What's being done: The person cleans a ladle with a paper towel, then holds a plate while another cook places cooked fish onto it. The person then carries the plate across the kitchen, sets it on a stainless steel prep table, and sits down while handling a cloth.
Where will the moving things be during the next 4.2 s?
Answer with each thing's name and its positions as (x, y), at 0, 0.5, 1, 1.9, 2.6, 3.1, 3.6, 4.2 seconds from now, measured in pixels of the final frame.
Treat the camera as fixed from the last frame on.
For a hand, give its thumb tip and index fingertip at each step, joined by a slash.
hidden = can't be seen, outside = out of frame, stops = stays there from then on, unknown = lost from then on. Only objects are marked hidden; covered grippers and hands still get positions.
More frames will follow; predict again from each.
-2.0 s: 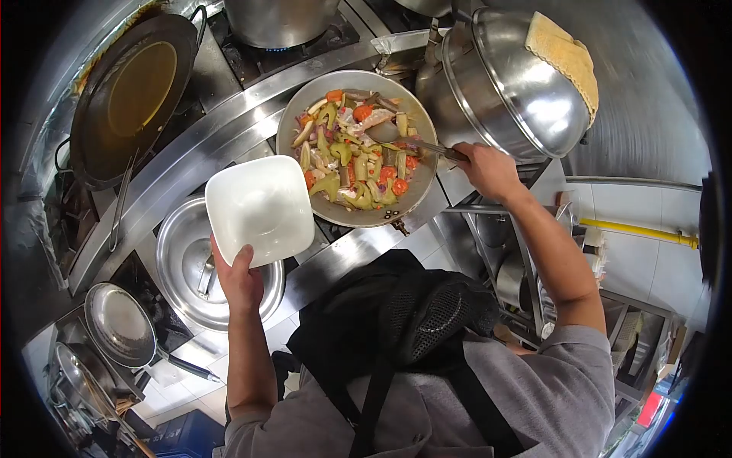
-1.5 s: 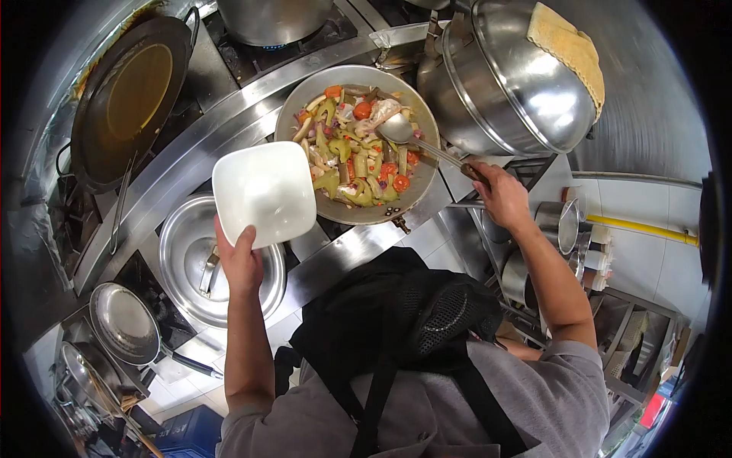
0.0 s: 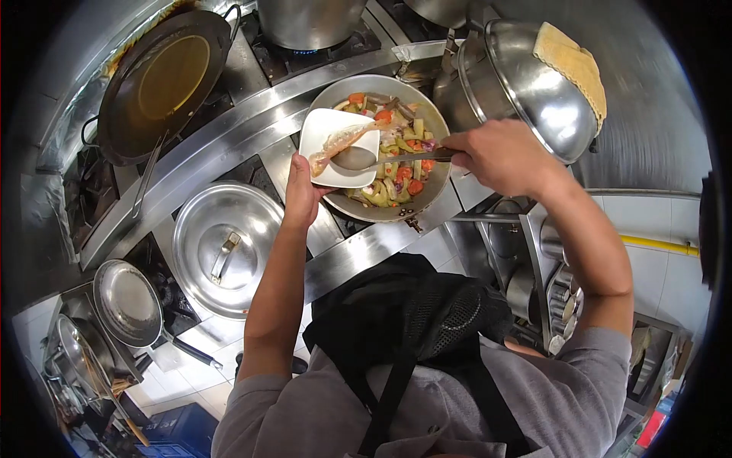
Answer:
white square bowl: (340, 148) (295, 153) (270, 187) (277, 192) (273, 194) (277, 188) (280, 189) (315, 152)
long metal serving spoon: (400, 157) (457, 133) (423, 150) (437, 132) (423, 134) (419, 137) (431, 146) (445, 147)
left hand: (296, 150)/(315, 141) (250, 168)/(274, 153) (225, 210)/(245, 192) (226, 216)/(248, 196) (223, 220)/(244, 198) (225, 214)/(246, 193) (231, 212)/(249, 194) (281, 157)/(291, 149)
right hand: (464, 156)/(452, 142) (514, 139)/(508, 130) (465, 162)/(464, 161) (482, 140)/(475, 133) (467, 146)/(459, 132) (458, 153)/(452, 139) (471, 170)/(466, 153) (497, 180)/(491, 156)

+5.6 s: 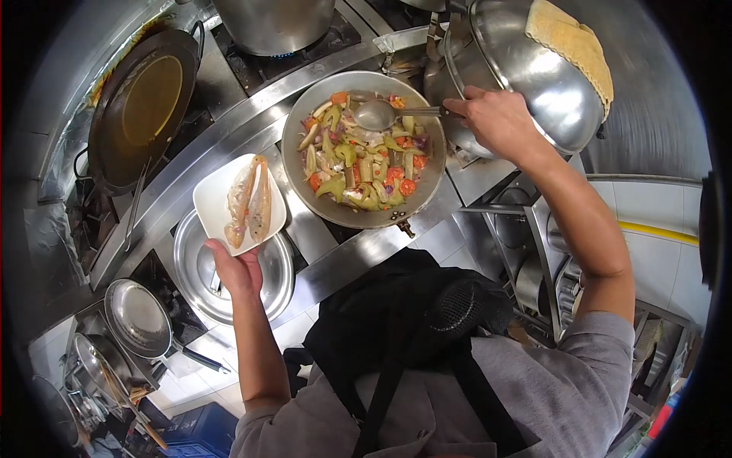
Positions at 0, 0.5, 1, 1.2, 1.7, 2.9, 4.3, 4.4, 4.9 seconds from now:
white square bowl: (240, 204) (258, 200) (259, 202) (264, 200) (260, 210) (263, 201) (295, 172) (285, 172) (254, 198)
long metal serving spoon: (409, 112) (400, 110) (380, 102) (376, 91) (402, 116) (403, 135) (417, 107) (442, 106) (455, 136)
left hand: (205, 236)/(222, 213) (220, 231)/(236, 210) (222, 232)/(239, 211) (226, 231)/(243, 209) (222, 240)/(238, 216) (219, 235)/(238, 209) (253, 190)/(275, 172) (243, 194)/(265, 174) (215, 230)/(233, 207)
right hand: (468, 116)/(453, 99) (448, 106)/(436, 95) (438, 99)/(428, 90) (429, 84)/(430, 83) (452, 106)/(443, 102) (449, 147)/(440, 130) (515, 136)/(490, 110) (520, 133)/(504, 107) (526, 161)/(513, 140)

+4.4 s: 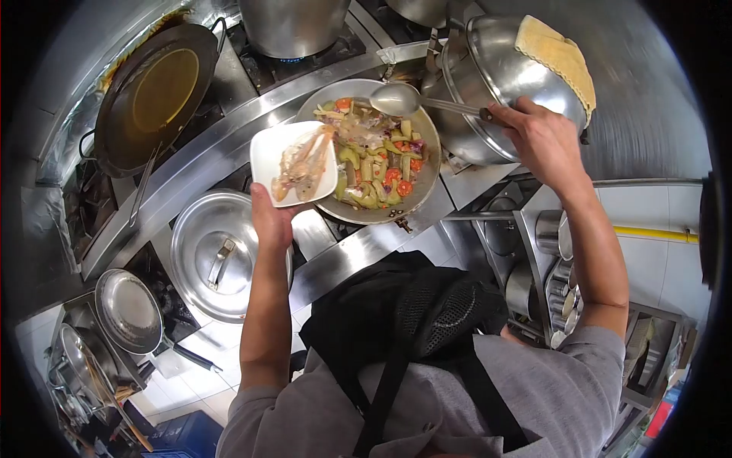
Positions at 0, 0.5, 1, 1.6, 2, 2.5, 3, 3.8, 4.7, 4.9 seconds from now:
white square bowl: (294, 164) (263, 186) (280, 187) (282, 185) (282, 188) (278, 188) (269, 191) (272, 187) (282, 194) (278, 195)
long metal serving spoon: (443, 105) (451, 137) (460, 154) (448, 135) (437, 138) (405, 156) (403, 179) (443, 139) (437, 121) (437, 116)
left hand: (253, 181)/(274, 165) (223, 214)/(240, 195) (237, 212)/(254, 195) (239, 210)/(255, 193) (240, 212)/(257, 194) (234, 213)/(252, 194) (226, 216)/(243, 197) (227, 214)/(245, 195) (234, 219)/(252, 201) (232, 221)/(250, 202)
right hand: (509, 128)/(495, 106) (515, 159)/(503, 140) (520, 164)/(490, 148) (501, 151)/(475, 133) (488, 174)/(470, 143) (444, 189)/(432, 164) (451, 221)/(432, 189) (492, 155)/(480, 137) (482, 124)/(465, 117) (481, 118)/(463, 110)

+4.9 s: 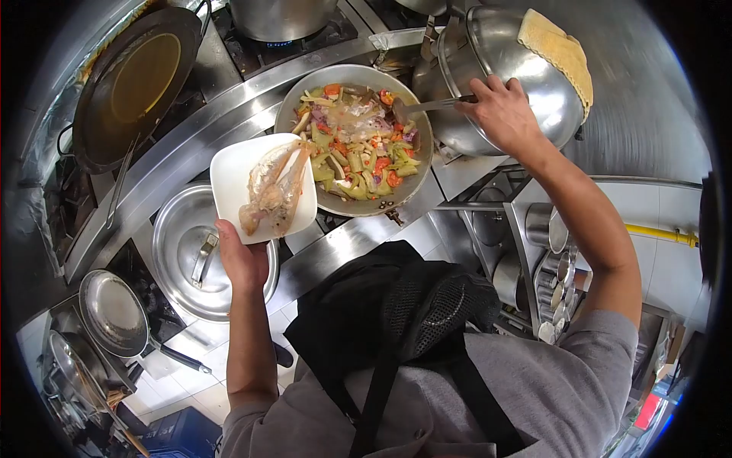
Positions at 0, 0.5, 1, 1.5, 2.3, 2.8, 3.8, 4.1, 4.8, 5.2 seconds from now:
long metal serving spoon: (435, 105) (445, 128) (428, 144) (418, 141) (413, 141) (408, 139) (409, 145) (403, 158) (398, 157) (391, 147)
right hand: (481, 110)/(462, 100) (504, 131)/(485, 114) (477, 141)/(469, 133) (470, 130)/(467, 130) (467, 130)/(464, 130) (462, 132)/(460, 131) (458, 151)/(457, 151) (446, 180)/(433, 162) (425, 187)/(420, 172) (411, 183)/(408, 160)

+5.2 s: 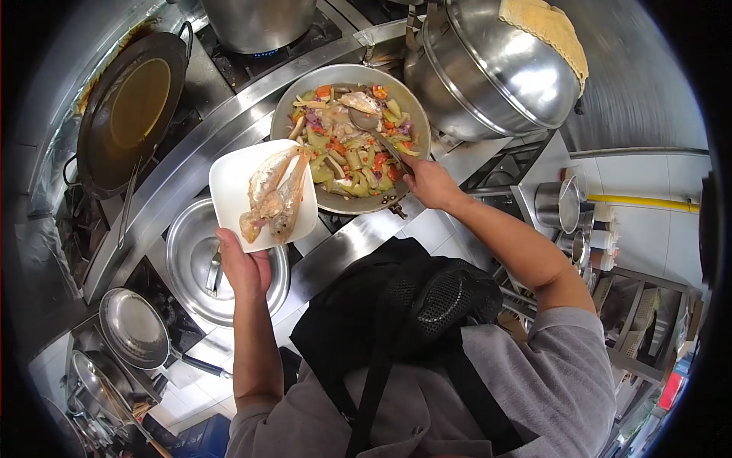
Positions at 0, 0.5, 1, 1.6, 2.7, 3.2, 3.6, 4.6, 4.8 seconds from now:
white square bowl: (263, 196) (265, 184) (284, 134) (307, 144) (260, 189) (259, 193) (255, 196) (294, 165) (283, 177)
long metal serving spoon: (385, 142) (392, 151) (413, 120) (395, 134) (406, 127) (385, 119) (383, 135) (404, 106) (393, 125)
left hand: (215, 227)/(234, 203) (219, 208)/(236, 189) (237, 139)/(257, 132) (257, 145)/(279, 138) (214, 212)/(232, 195) (214, 220)/(229, 199) (209, 224)/(225, 203) (250, 178)/(269, 165) (238, 195)/(256, 179)
right hand: (409, 176)/(405, 153) (423, 190)/(416, 164) (481, 162)/(454, 127) (482, 140)/(441, 121) (455, 121)/(436, 117) (432, 110)/(413, 107) (430, 143)/(410, 131) (459, 133)/(437, 110) (435, 137)/(417, 123)

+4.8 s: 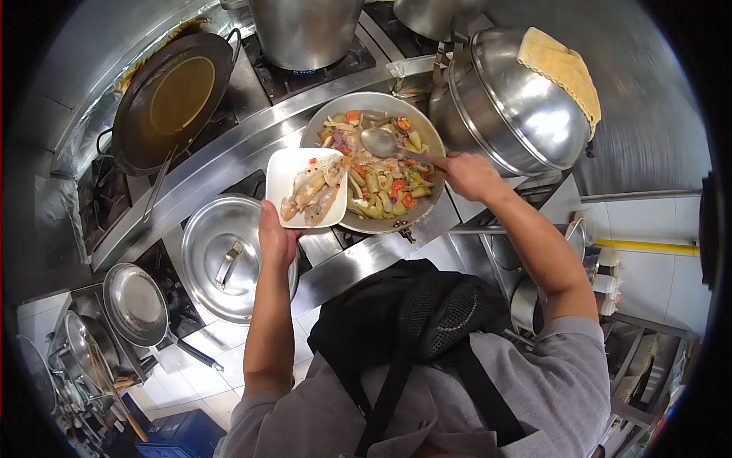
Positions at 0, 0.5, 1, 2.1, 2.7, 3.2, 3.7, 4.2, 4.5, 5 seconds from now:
white square bowl: (307, 188) (286, 200) (298, 186) (276, 217) (307, 190) (307, 185) (275, 215) (286, 209) (316, 187) (305, 192)
long metal serving spoon: (412, 155) (402, 152) (413, 157) (406, 150) (408, 167) (425, 147) (409, 152) (410, 156) (407, 169) (418, 149)
left hand: (263, 197)/(282, 186) (242, 218)/(261, 202) (259, 195)/(277, 186) (235, 233)/(252, 221) (268, 198)/(284, 192) (269, 195)/(284, 187) (235, 232)/(252, 220) (246, 221)/(262, 212) (276, 191)/(293, 186) (264, 198)/(280, 191)
right hand: (449, 170)/(435, 155) (439, 169)/(434, 163) (460, 188)/(446, 166) (445, 167)/(434, 158) (461, 197)/(447, 173) (470, 179)/(458, 156) (448, 167)/(437, 153) (448, 175)/(441, 160) (460, 193)/(446, 170) (457, 169)/(447, 155)

